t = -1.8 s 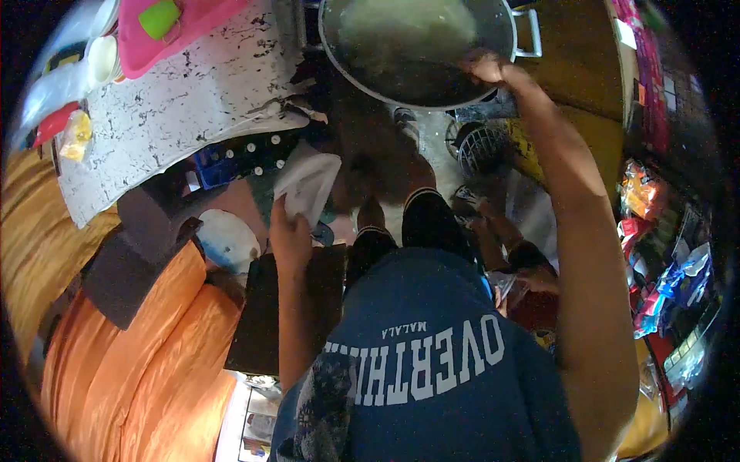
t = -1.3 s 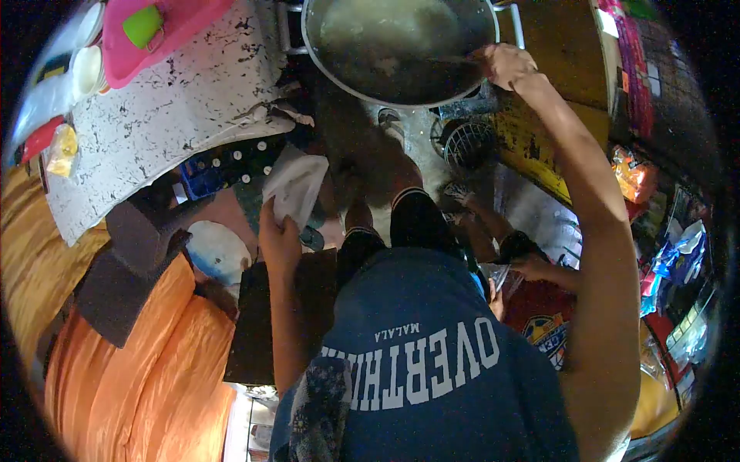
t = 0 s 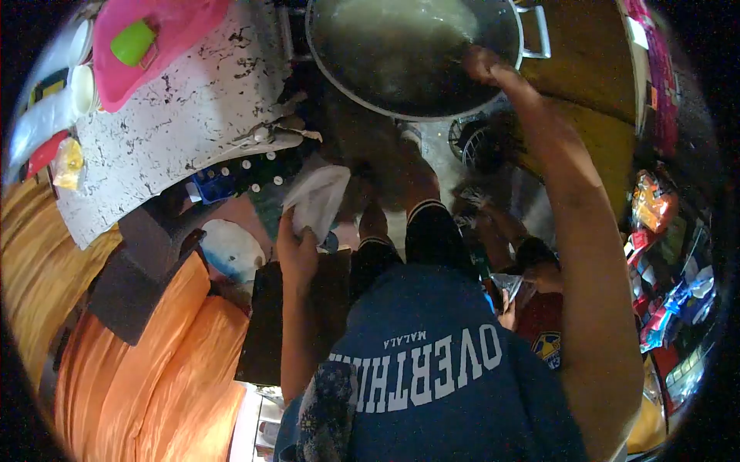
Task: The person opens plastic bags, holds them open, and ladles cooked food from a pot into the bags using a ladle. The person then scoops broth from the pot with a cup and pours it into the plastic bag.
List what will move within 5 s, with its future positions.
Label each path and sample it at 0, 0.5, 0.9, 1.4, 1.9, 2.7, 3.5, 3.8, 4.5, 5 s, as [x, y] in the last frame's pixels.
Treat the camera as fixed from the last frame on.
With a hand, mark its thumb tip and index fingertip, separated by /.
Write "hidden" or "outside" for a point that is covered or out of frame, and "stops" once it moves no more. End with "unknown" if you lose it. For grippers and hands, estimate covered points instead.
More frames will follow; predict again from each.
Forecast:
long metal ladle: [449, 62] [439, 54] [431, 50] [435, 58] [440, 66] [427, 62] [427, 56] [438, 55] [424, 67] [438, 87]
clear plastic bag: [317, 199] [321, 200] [317, 206] [312, 209] [309, 210] [314, 209] [318, 212] [318, 214] [313, 212] [314, 209]
right hand: [466, 68]/[470, 66] [469, 62]/[465, 56] [476, 63]/[470, 56] [470, 63]/[471, 64] [472, 67]/[476, 67] [460, 77]/[455, 69] [465, 69]/[458, 59] [470, 65]/[470, 55] [463, 77]/[459, 69] [486, 96]/[485, 98]

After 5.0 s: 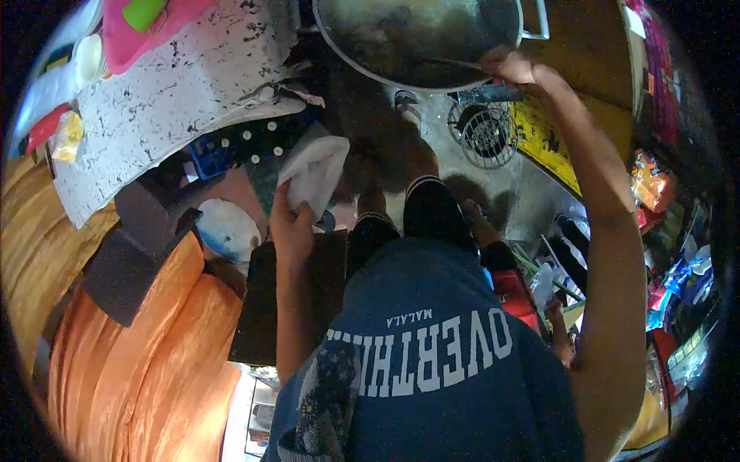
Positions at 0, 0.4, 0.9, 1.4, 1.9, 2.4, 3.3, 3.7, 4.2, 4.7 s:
long metal ladle: [439, 61] [450, 57] [517, 33] outside [523, 8] [580, 21] outside [448, 4] [428, 27] [425, 21]
clear plastic bag: [314, 171] [322, 131] outside outside outside outside [381, 139] [352, 153] [343, 161] [333, 165]
left hand: [304, 204]/[292, 179] [302, 177]/[282, 140] outside outside outside outside [374, 168]/[348, 132] [350, 187]/[322, 156] [340, 196]/[313, 164] [330, 200]/[304, 167]
right hand: [486, 70]/[485, 73] [518, 77]/[508, 70] [575, 75]/[568, 74] [641, 84]/[628, 73] [592, 77]/[575, 57] [630, 117]/[628, 87] [480, 8]/[481, 8] outside/[474, 3] [445, 39]/[441, 33] [443, 34]/[438, 35]

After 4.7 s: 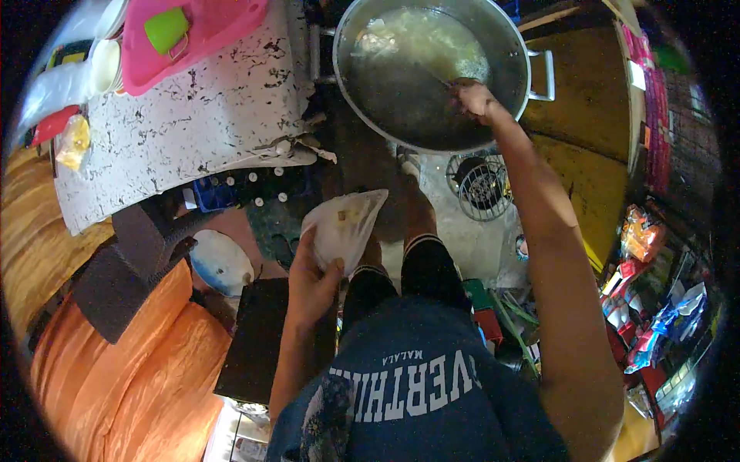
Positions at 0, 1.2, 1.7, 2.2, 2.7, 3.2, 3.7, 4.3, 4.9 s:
long metal ladle: [437, 77] [434, 83] [428, 87] [469, 91] [548, 75] [567, 82] [471, 80] [482, 74] [480, 29]
clear plastic bag: [343, 226] [347, 230] [349, 233] [362, 224] [428, 74] [429, 28] [386, 57] [379, 94] [374, 125]
left hand: [339, 261]/[315, 226] [338, 264]/[317, 228] [340, 266]/[320, 229] [342, 263]/[320, 218] [394, 129]/[367, 59] [396, 56]/[377, 0] [361, 90]/[335, 42] [353, 130]/[330, 76] [353, 163]/[334, 109]
right hand: [453, 92]/[448, 92] [458, 94]/[461, 92] [454, 110]/[459, 105] [515, 110]/[510, 116] [618, 135]/[606, 128] [630, 146]/[618, 139] [503, 104]/[500, 101] [496, 81]/[495, 79] [497, 47]/[500, 48]

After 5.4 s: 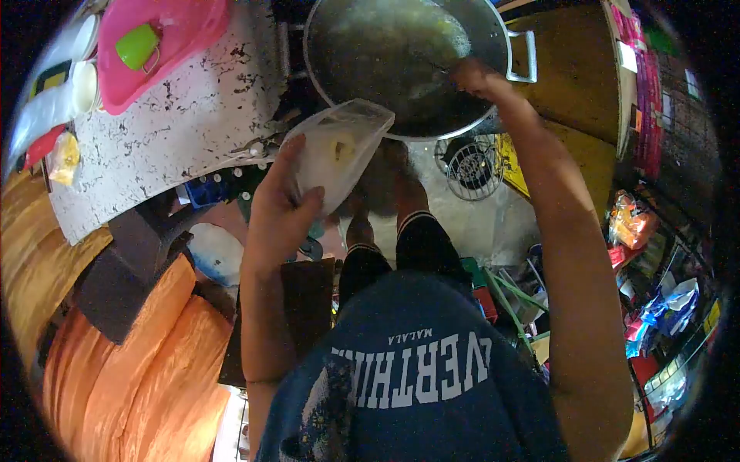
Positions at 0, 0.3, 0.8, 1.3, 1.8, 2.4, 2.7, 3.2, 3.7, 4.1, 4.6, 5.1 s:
long metal ladle: [435, 67] [433, 64] [434, 55] [523, 64] [537, 67] [483, 97] [510, 82] [516, 95] [546, 79] [525, 110] [519, 114] [496, 113]
clear plastic bag: [336, 148] [337, 159] [335, 124] [383, 37] [453, 23] [436, 43] [432, 34] [437, 46] [433, 24] [436, 34] [448, 45] [444, 40]
left hand: [318, 193]/[300, 138] [318, 197]/[299, 145] [312, 172]/[286, 113] [360, 70]/[328, 13] [450, 41]/outside [443, 53]/outside [405, 48]/[416, 6] [400, 43]/[412, 19] [430, 33]/[416, 2] [450, 35]/[432, 2] [446, 55]/[431, 16] [447, 48]/[435, 8]
right hand: [453, 72]/[457, 70] [463, 87]/[460, 86] [482, 83]/[477, 80] [602, 131]/[591, 133] [611, 174]/[595, 153] [568, 191]/[560, 147] [572, 184]/[565, 144] [567, 190]/[568, 161] [593, 207]/[585, 184] [564, 221]/[552, 203] [555, 207]/[550, 192] [537, 213]/[527, 202]

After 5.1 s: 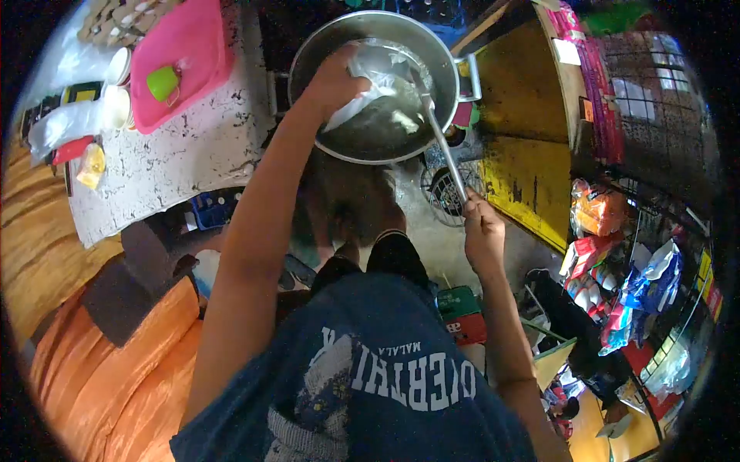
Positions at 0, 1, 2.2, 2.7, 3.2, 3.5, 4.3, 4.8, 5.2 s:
long metal ladle: [437, 129] [402, 69] [194, 54] [193, 68] stops
clear plastic bag: [372, 76] [359, 129] [212, 232] [160, 267] [146, 270] [157, 261] [167, 199] [188, 168] [186, 164]
left hand: [372, 82]/[367, 53] [345, 148]/[349, 100] [213, 261]/[187, 209] [178, 289]/[144, 247] [154, 289]/[136, 262] [167, 283]/[138, 255] [163, 223]/[135, 194] [181, 206]/[158, 174] [184, 185]/[161, 162]
right hand: [470, 203]/[464, 197] [376, 134]/[386, 132] [171, 70]/[160, 63] [167, 274]/[152, 266] [141, 250]/[139, 239] [152, 225]/[150, 222] [202, 173]/[198, 170] [240, 118]/[239, 120] [217, 125]/[214, 126]

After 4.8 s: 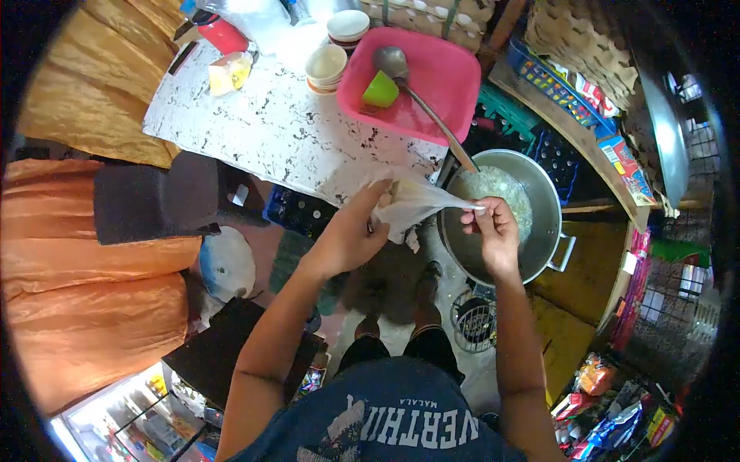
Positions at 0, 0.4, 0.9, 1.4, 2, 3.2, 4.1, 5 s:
clear plastic bag: [410, 201] [411, 196] [410, 190] [405, 178] [415, 162] [586, 177] [544, 245] [591, 274]
left hand: [385, 227]/[382, 179] [387, 206]/[378, 166] [387, 202]/[388, 163] [387, 215]/[384, 161] [397, 196]/[389, 157] [540, 179]/[538, 157] [550, 232]/[542, 231] [559, 277]/[570, 255]
right hand: [479, 207]/[475, 205] [472, 201]/[468, 198] [443, 166]/[439, 165] [467, 132]/[460, 126] [523, 110]/[511, 99] [685, 198]/[678, 190] [522, 267]/[540, 262] [604, 283]/[606, 276]

